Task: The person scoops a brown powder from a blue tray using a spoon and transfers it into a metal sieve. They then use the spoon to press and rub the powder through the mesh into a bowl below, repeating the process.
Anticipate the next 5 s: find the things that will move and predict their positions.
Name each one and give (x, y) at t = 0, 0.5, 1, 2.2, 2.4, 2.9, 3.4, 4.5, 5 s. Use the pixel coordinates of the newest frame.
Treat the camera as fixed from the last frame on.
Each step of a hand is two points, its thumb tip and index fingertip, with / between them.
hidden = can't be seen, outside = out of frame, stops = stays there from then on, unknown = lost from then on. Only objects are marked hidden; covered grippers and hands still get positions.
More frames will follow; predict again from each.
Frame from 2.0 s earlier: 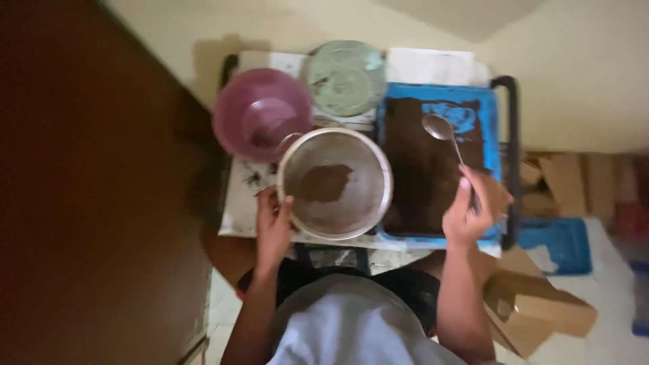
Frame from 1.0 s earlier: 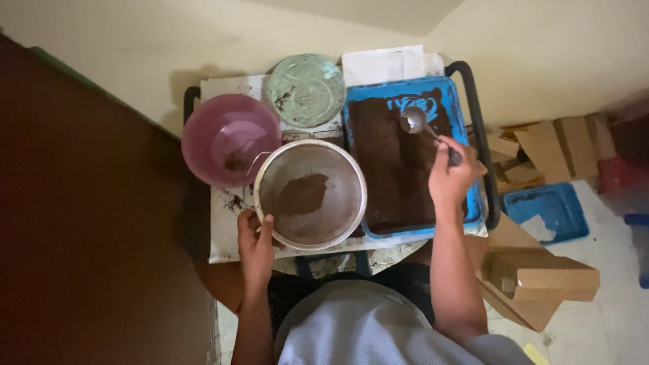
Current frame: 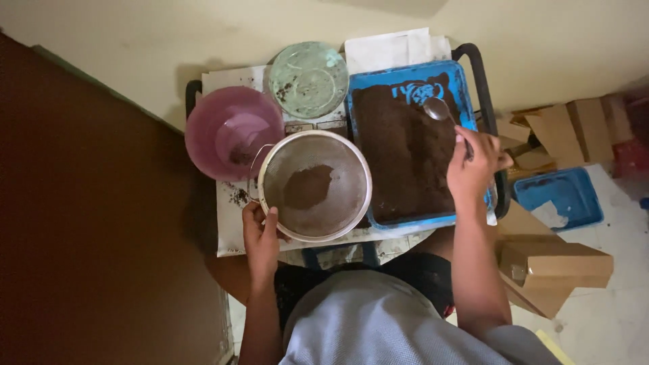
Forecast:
metal spoon: (452, 125) (440, 120) (427, 129) (444, 118) (447, 118) (449, 116) (455, 111) (334, 199) (323, 209)
right hand: (459, 135)/(453, 129) (448, 127)/(443, 122) (436, 142)/(431, 137) (452, 124)/(448, 120) (453, 124)/(452, 119) (457, 121)/(456, 119) (468, 124)/(467, 117) (347, 202)/(336, 205) (344, 225)/(329, 224)

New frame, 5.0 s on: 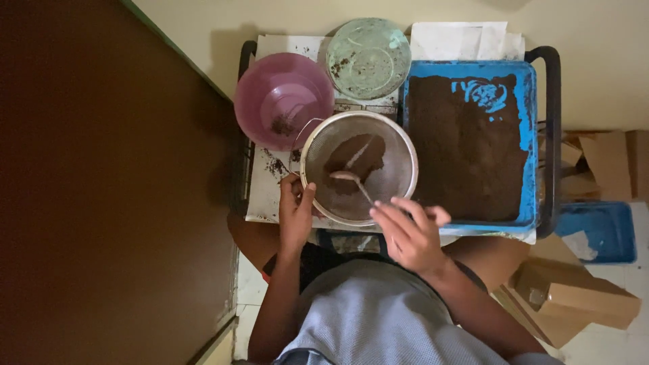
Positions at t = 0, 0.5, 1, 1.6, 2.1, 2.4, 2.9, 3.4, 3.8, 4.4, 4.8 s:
metal spoon: (365, 195) (391, 166) (362, 215) (387, 192) (396, 187) (398, 178) (405, 180) (415, 167) (393, 166) (395, 150) (390, 160)
left hand: (310, 185)/(303, 175) (310, 182)/(303, 173) (311, 176)/(305, 171) (315, 177)/(306, 166) (314, 174)/(304, 164) (304, 174)/(296, 164) (303, 174)/(298, 171) (320, 136)/(305, 140) (330, 133)/(310, 117) (324, 141)/(316, 130) (324, 139)/(322, 131)
right hand: (383, 215)/(368, 210) (407, 180)/(391, 173) (381, 240)/(366, 232) (400, 202)/(389, 199) (406, 198)/(399, 193) (413, 190)/(405, 185) (419, 191)/(408, 188) (423, 176)/(416, 177) (403, 166)/(398, 169) (409, 153)/(397, 156) (414, 174)/(396, 170)

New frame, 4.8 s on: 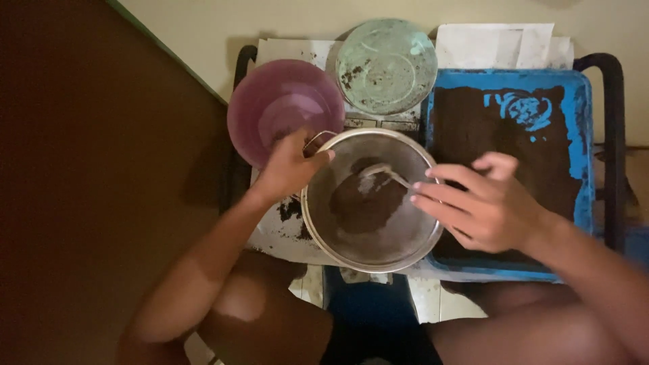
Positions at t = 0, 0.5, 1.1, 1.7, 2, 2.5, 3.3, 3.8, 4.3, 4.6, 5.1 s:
round metal mesh sieve: (372, 200) (372, 193) (377, 192) (379, 189) (379, 184) (381, 185) (381, 188) (381, 191) (379, 182) stops
metal spoon: (406, 184) (418, 193) (426, 212) (459, 202) (461, 200) (442, 183) (430, 167) (419, 172) (455, 195) (458, 193) (447, 198)
left hand: (327, 156)/(325, 147) (322, 155)/(319, 143) (322, 155)/(321, 144) (318, 156)/(318, 140) (317, 151)/(315, 143) (318, 150)/(317, 141) (318, 155)/(318, 144) (321, 155)/(319, 145) (317, 150)/(316, 140) stops
right hand: (436, 202)/(413, 196) (442, 208)/(424, 203) (450, 224)/(436, 221) (476, 208)/(462, 212) (478, 207)/(465, 210) (458, 196)/(447, 191) (451, 180)/(440, 177) (440, 187)/(426, 178) (476, 199)/(460, 206) (480, 197)/(464, 200) (460, 202)/(452, 206)

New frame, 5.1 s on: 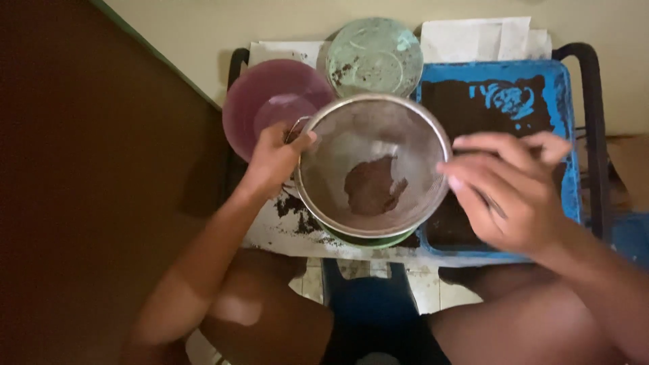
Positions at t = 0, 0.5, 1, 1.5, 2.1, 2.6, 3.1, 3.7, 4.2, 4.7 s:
metal spoon: (436, 165) (426, 162) (419, 173) (416, 176) (424, 142) (422, 141) (435, 166) (442, 188) (434, 144) (441, 140)
right hand: (448, 169)/(441, 172) (449, 166)/(438, 167) (445, 180)/(431, 178) (439, 180)/(425, 181) (445, 153)/(433, 152) (443, 155)/(433, 154) (460, 167)/(450, 172) (459, 188)/(450, 194) (456, 162)/(446, 158) (463, 151)/(451, 145)

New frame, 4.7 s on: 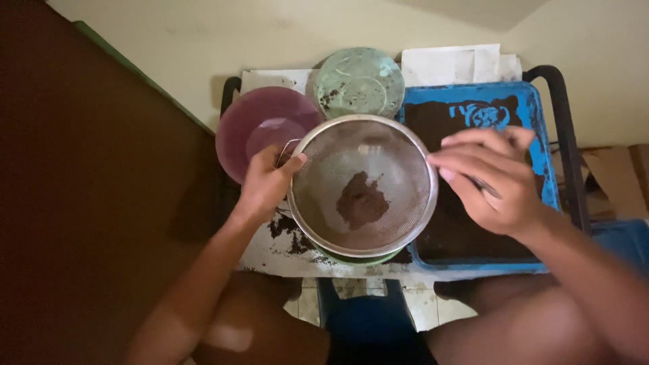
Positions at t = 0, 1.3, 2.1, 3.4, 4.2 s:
metal spoon: (421, 156) (422, 166) (406, 186) (430, 210) (421, 209)
right hand: (441, 166)/(430, 161) (447, 173)/(435, 169) (430, 194)/(418, 189) (465, 224)/(460, 231) (451, 216)/(437, 215)

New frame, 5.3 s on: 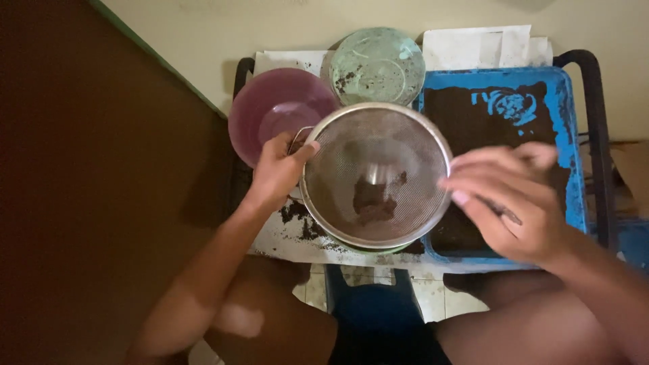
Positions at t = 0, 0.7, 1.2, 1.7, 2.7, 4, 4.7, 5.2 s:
metal spoon: (431, 181) (424, 191) (423, 187) (425, 184) (421, 188) (415, 184) (417, 185) (432, 182)
right hand: (453, 192)/(441, 187) (449, 197)/(435, 195) (448, 194)/(435, 191) (451, 193)/(438, 190) (444, 195)/(431, 193) (439, 192)/(424, 190) (440, 193)/(423, 191) (454, 181)/(441, 186)

